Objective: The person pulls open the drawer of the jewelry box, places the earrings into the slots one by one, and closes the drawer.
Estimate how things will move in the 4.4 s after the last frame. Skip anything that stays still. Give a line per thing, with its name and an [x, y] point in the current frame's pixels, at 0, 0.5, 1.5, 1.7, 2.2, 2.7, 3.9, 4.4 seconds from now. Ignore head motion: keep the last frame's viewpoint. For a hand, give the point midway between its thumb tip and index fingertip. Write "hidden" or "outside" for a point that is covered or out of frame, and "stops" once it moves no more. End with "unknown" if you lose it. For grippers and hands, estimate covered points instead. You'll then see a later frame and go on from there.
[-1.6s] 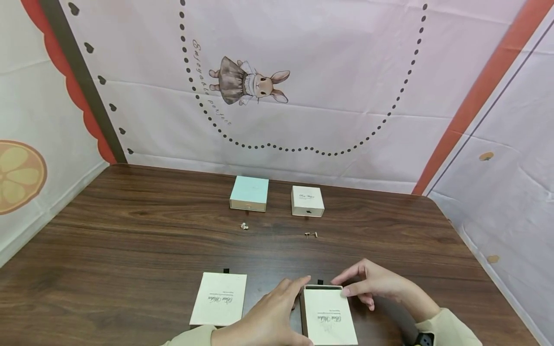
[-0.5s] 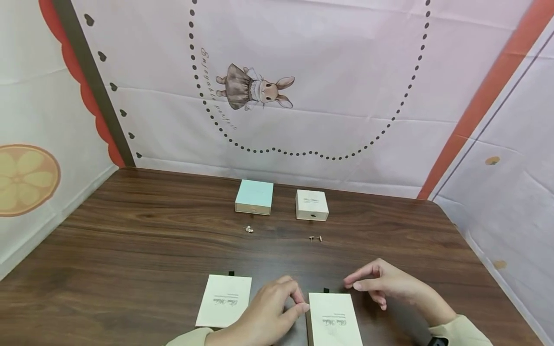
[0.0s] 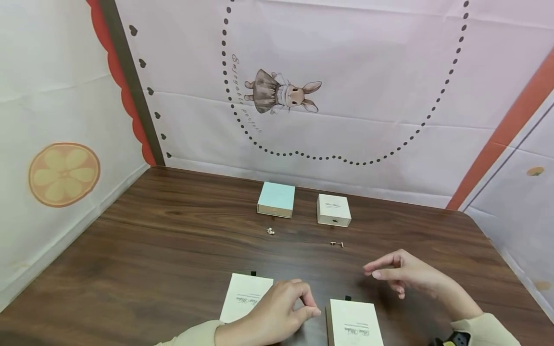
left hand: [314, 316] [294, 281] [251, 215] [253, 209] [257, 207] [265, 211] [269, 219] [268, 220]
right hand: [366, 274] [343, 243] [307, 205] [304, 200] [292, 194] [287, 193] [283, 199] [284, 199]

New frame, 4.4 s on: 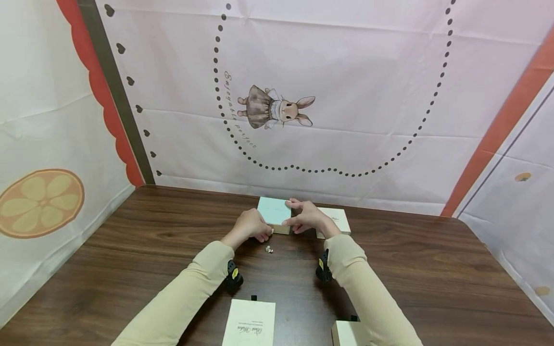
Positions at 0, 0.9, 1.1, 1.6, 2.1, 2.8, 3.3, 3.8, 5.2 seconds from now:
small white and gold earring: [267, 249] [267, 249] [267, 249] [267, 249] [267, 249] [267, 249] [266, 261] [266, 262] [260, 262]
left hand: [266, 235] [264, 245] [263, 248] [261, 254] [260, 260] [257, 262] [259, 265] [259, 269] [253, 266]

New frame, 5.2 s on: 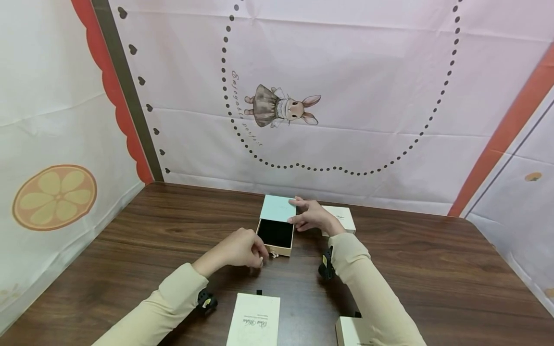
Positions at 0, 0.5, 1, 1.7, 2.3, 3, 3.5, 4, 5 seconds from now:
small white and gold earring: [265, 257] [262, 245] [259, 234] [263, 230] [267, 226] stops
left hand: [258, 262] [260, 249] [259, 239] [262, 232] [266, 227] [268, 230] [268, 232] [267, 233] [267, 245]

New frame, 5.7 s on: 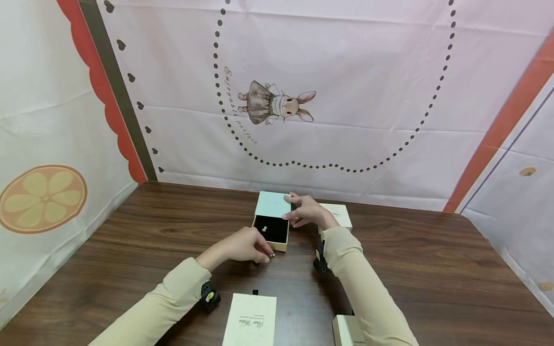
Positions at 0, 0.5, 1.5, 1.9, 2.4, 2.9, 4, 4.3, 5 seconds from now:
small white and gold earring: [272, 256] hidden hidden hidden hidden [270, 253] [271, 242] [270, 239] [268, 232]
left hand: [267, 260] [268, 264] [265, 265] [266, 264] [262, 263] [267, 256] [270, 246] [269, 243] [270, 236]

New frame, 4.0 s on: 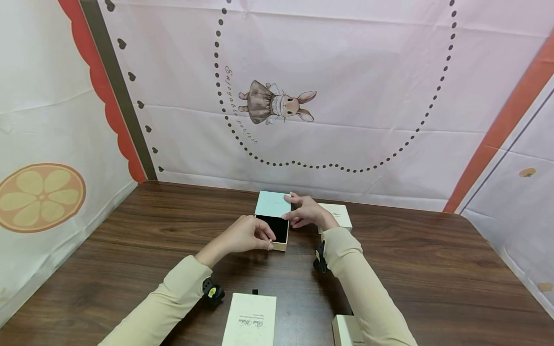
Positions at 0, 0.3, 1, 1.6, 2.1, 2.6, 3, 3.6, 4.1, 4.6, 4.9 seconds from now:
small white and gold earring: [271, 242] [270, 239] [269, 232] [272, 229] [275, 228] stops
left hand: [270, 246] [270, 244] [270, 236] [272, 232] stops

